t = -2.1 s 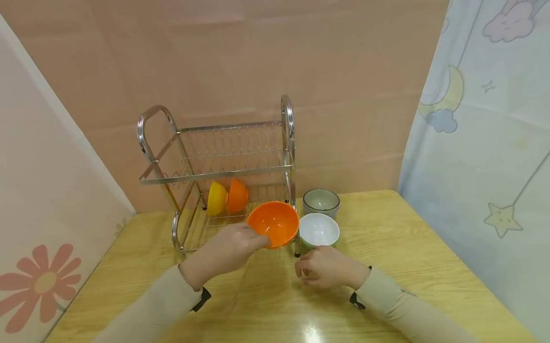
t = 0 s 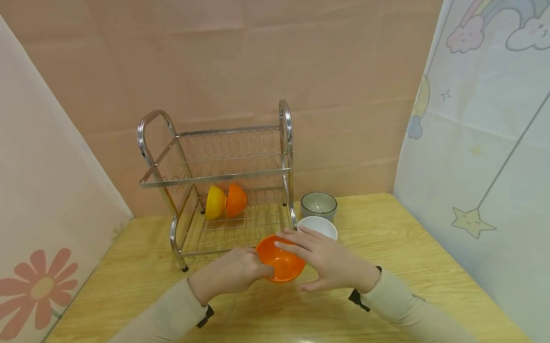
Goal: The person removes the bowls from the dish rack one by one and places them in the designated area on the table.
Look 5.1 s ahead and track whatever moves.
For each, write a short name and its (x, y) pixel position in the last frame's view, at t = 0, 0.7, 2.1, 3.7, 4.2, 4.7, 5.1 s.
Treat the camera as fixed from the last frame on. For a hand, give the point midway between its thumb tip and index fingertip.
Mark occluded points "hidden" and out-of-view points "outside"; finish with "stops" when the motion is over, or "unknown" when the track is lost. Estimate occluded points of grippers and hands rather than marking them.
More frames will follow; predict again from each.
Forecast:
orange plastic bowl: (280, 258) (280, 258) (284, 254) hidden (355, 203) stops
left hand: (271, 285) (272, 283) (265, 269) (265, 276) stops
right hand: (290, 270) (290, 282) (299, 278) unknown

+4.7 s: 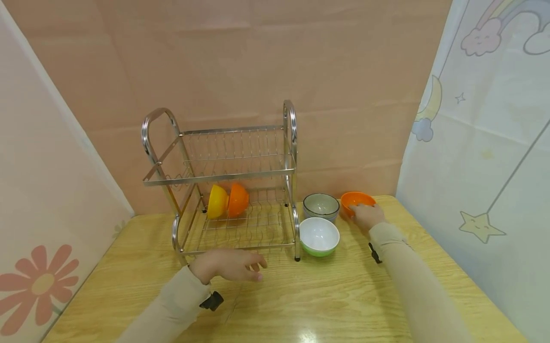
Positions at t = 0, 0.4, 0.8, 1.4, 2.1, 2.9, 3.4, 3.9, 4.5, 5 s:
orange plastic bowl: (238, 200) (238, 200) (238, 200) (238, 200) (238, 200) (238, 199) (244, 195) (249, 212) (278, 249) (272, 248)
left hand: (268, 279) (267, 278) (268, 277) (267, 281) (258, 224) (247, 198) (245, 193) (255, 238) (265, 275) (260, 274)
right hand: (356, 215) (355, 210) (335, 212) (292, 300) (290, 286) (292, 286) (293, 286) (295, 282) (299, 281) (315, 283)

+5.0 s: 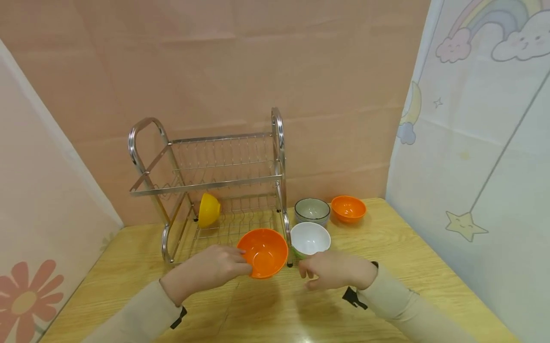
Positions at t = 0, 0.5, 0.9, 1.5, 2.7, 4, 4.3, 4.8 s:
orange plastic bowl: (262, 253) (266, 254) (266, 253) (267, 255) (271, 256) (331, 201) (347, 190) (354, 193)
left hand: (252, 281) (256, 279) (258, 280) (260, 283) (241, 303) (245, 302) stops
right hand: (307, 288) (273, 271) (276, 275) (281, 275) (288, 275) (339, 222) (353, 209) (356, 208)

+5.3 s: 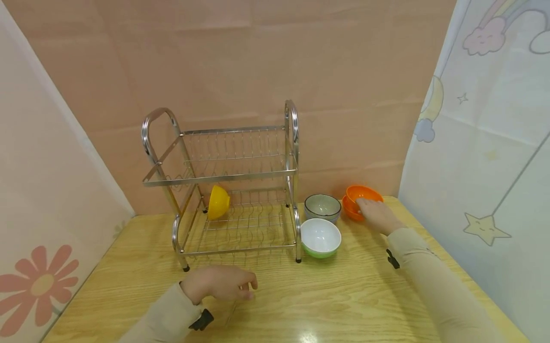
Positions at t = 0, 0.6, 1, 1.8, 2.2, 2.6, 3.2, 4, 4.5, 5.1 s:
left hand: (257, 301) (257, 302) (259, 301) (261, 302) (261, 302) (262, 303) (264, 302) (241, 212) (213, 204) (215, 201)
right hand: (365, 213) (366, 209) (364, 212) (368, 210) (366, 214) (360, 209) (302, 258) (297, 294) stops

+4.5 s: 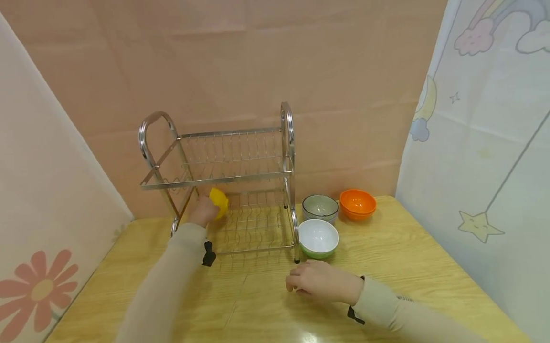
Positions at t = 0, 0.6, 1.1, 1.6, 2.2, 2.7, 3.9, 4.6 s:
yellow plastic bowl: (217, 203) (217, 203) (234, 200) (264, 221) (275, 242) stops
left hand: (212, 206) (214, 203) (234, 203) (262, 246) (271, 268) (271, 268) (273, 267) (275, 265)
right hand: (299, 298) (297, 295) (294, 293) (295, 292) (294, 295) (277, 298) (293, 264) (294, 265)

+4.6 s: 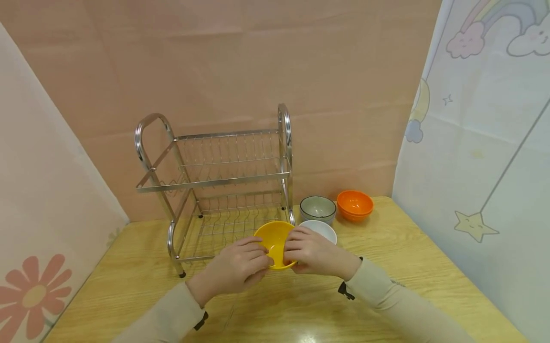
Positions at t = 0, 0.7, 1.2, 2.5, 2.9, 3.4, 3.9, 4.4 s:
yellow plastic bowl: (277, 245) (273, 246) (276, 247) (364, 223) (361, 232) (357, 232) (353, 232) (351, 232)
left hand: (274, 267) (252, 269) (249, 294) (255, 292) stops
right hand: (293, 267) (290, 268) (295, 268) (365, 234) (361, 240) (357, 244) (353, 251) (358, 256)

